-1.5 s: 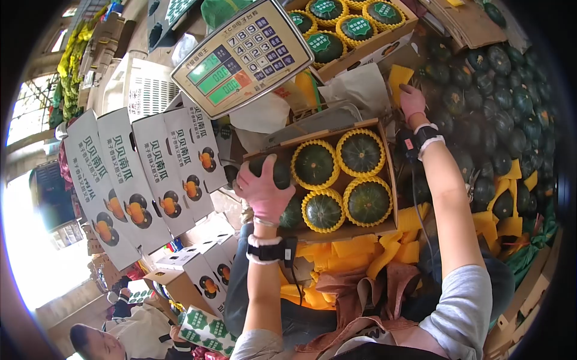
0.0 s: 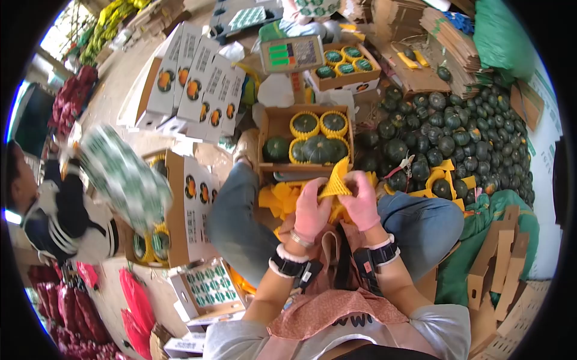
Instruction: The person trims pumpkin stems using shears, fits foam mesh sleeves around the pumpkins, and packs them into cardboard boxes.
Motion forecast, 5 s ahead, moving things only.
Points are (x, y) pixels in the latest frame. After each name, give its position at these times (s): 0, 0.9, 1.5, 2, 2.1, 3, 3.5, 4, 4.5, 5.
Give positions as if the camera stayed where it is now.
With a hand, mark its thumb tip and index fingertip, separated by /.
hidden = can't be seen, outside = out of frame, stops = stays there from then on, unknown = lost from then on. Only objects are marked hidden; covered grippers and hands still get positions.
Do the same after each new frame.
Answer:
dark green pumpkin: (318, 149) (318, 149) (318, 149) (318, 149) (308, 145) (308, 139) (311, 140) (322, 121) (271, 120) (275, 126)
yellow foam mesh sleeve: (337, 181) (347, 197) (333, 176) (308, 148) (308, 142) (309, 140) (311, 141) (312, 118) (267, 120) (271, 125)
left hand: (331, 195)/(325, 181) (344, 195)/(342, 190) (324, 173)/(324, 178) (298, 143)/(296, 141) (297, 136)/(298, 134) (308, 142)/(300, 128) (311, 142)/(298, 129) (299, 131)/(295, 123) (267, 141)/(264, 143) (266, 138)/(261, 134)
right hand: (340, 193)/(343, 177) (347, 195)/(346, 189) (357, 163)/(348, 167) (320, 143)/(323, 141) (319, 137)/(321, 135) (323, 141)/(321, 130) (326, 143)/(322, 130) (310, 128)/(325, 110) (268, 132)/(273, 105) (270, 135)/(277, 113)

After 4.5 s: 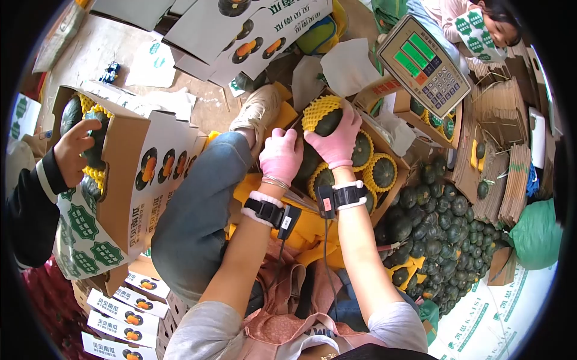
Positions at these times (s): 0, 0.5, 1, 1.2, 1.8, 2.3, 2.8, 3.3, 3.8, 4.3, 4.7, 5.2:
yellow foam mesh sleeve: (320, 112) (317, 115) (328, 128) stops
dark green pumpkin: (306, 162) (306, 162) (306, 162) (306, 162) (294, 155) (317, 162) (325, 166) (347, 205) stops
yellow foam mesh sleeve: (282, 91) (282, 91) (282, 91) (282, 91) (279, 96) (266, 90) (270, 243) (304, 248) (327, 303) (337, 285) (328, 306) (332, 316)
left hand: (299, 140)/(293, 138) (301, 137)/(298, 124) (282, 115)/(289, 112) (277, 117)/(285, 116) (279, 124)/(283, 122) (262, 98)/(253, 90) (259, 264)/(251, 258) (304, 276)/(281, 268) (338, 332)/(326, 312) (325, 316)/(332, 305) (329, 332)/(339, 320) (329, 320)/(332, 321)
right hand: (310, 130)/(346, 103) (307, 132)/(337, 108) (333, 189)/(351, 174) (320, 165)/(334, 150) (282, 171)/(310, 141) (305, 175)/(337, 157) (330, 167)/(350, 169) (358, 212)/(374, 205) (321, 322)/(331, 309) (342, 309)/(360, 304) (334, 315)/(333, 310) (337, 322)/(339, 312)

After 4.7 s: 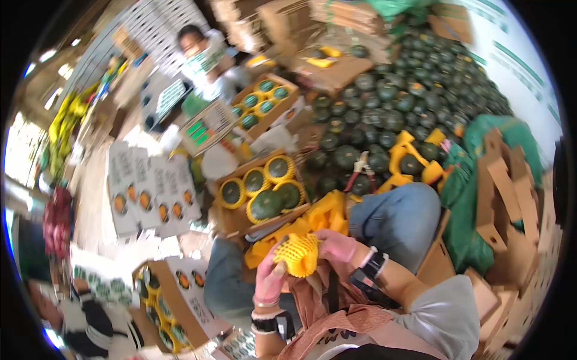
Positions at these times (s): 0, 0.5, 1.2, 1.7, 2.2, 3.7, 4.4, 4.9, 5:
dark green pumpkin: (267, 204) (267, 204) (267, 204) (267, 204) (254, 202) (231, 219) (236, 218) stops
yellow foam mesh sleeve: (298, 254) (305, 257) (298, 279) (266, 206) (252, 200) (228, 221) (233, 219) (239, 219) (239, 219)
left hand: (285, 263)/(289, 251) (299, 260)/(295, 257) (273, 265)/(293, 268) (254, 202)/(254, 202) (241, 200)/(242, 201) (234, 235)/(228, 231) (232, 236)/(229, 232) (233, 235)/(232, 231) (231, 230)/(225, 225)
right hand: (315, 255)/(307, 252) (304, 255)/(298, 248) (316, 266)/(311, 269) (278, 195)/(280, 197) (257, 186)/(260, 185) (236, 231)/(223, 208) (237, 230)/(225, 213) (229, 221)/(222, 203) (226, 217)/(223, 197)

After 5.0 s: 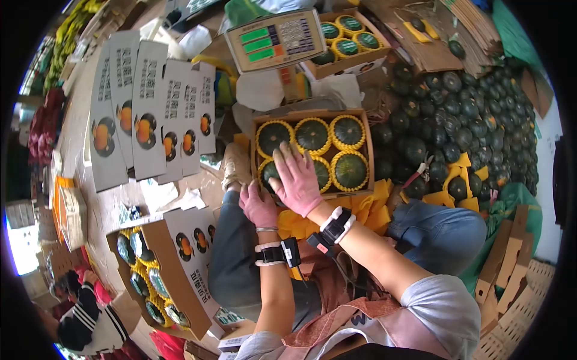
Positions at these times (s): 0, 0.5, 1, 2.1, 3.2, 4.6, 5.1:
dark green pumpkin: (274, 139) (274, 139) (274, 139) (337, 128) (330, 38) hidden hidden
yellow foam mesh sleeve: (274, 139) (274, 139) (274, 139) (337, 128) (330, 38) hidden hidden
dark green pumpkin: (273, 175) (273, 175) (273, 175) (363, 165) (358, 33) hidden hidden
yellow foam mesh sleeve: (272, 175) (272, 175) (272, 175) (363, 164) (358, 34) hidden hidden
cardboard box of pumpkins: (312, 155) (312, 155) (308, 160) (375, 123) (345, 38) stops
empty brown cardboard box: hidden hidden hidden hidden hidden (452, 257) (526, 304)
left hand: (263, 191)/(256, 182) (273, 149)/(259, 129) (255, 146)/(246, 136) (326, 147)/(323, 145) (318, 175)/(303, 154) (347, 249)/(358, 241) (356, 256)/(347, 230)
right hand: (271, 181)/(276, 152) (346, 129)/(354, 113) (333, 45)/(345, 32) (401, 160)/(402, 149) (360, 48)/(357, 59) (459, 269)/(471, 262) unknown

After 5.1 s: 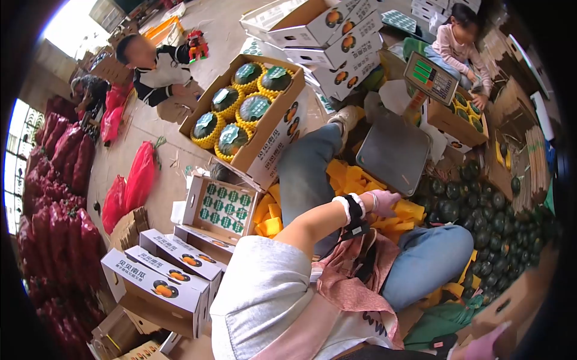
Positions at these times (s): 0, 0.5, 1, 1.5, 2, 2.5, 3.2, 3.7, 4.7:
empty brown cardboard box: (509, 319) (478, 171) (465, 174) (459, 184) (462, 191) (455, 193) (451, 192) (448, 189) (438, 158)
left hand: (395, 217)/(400, 197) (317, 58)/(288, 50) (299, 76)/(289, 66) (244, 91)/(222, 88) (258, 104)/(264, 95) (247, 97)/(248, 95) (255, 101)/(256, 92) (262, 111)/(262, 105) (207, 121)/(200, 117)

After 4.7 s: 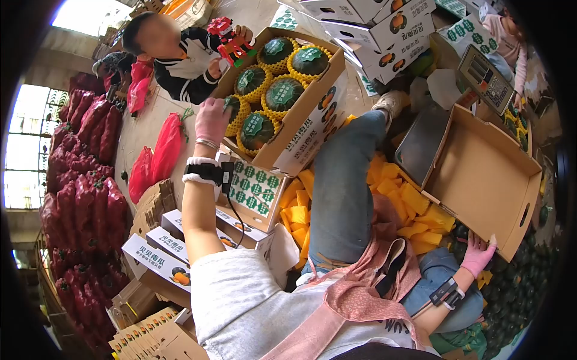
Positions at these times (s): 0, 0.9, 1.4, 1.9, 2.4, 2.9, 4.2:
empty brown cardboard box: (481, 178) (487, 189) (483, 185) (482, 193) (476, 190) (472, 194) (465, 197)
left hand: (229, 107)/(220, 102) (229, 114)/(225, 109) (237, 107)/(235, 92) (252, 116)/(251, 109) (255, 117)/(260, 112) (245, 119)/(247, 111) (253, 115)/(255, 96)
right hand: (494, 236)/(488, 229) (492, 245)/(486, 238) (492, 244)/(486, 236) (489, 248)/(485, 242) (487, 244)/(484, 238) (484, 245)/(486, 241) (479, 243)/(485, 241)

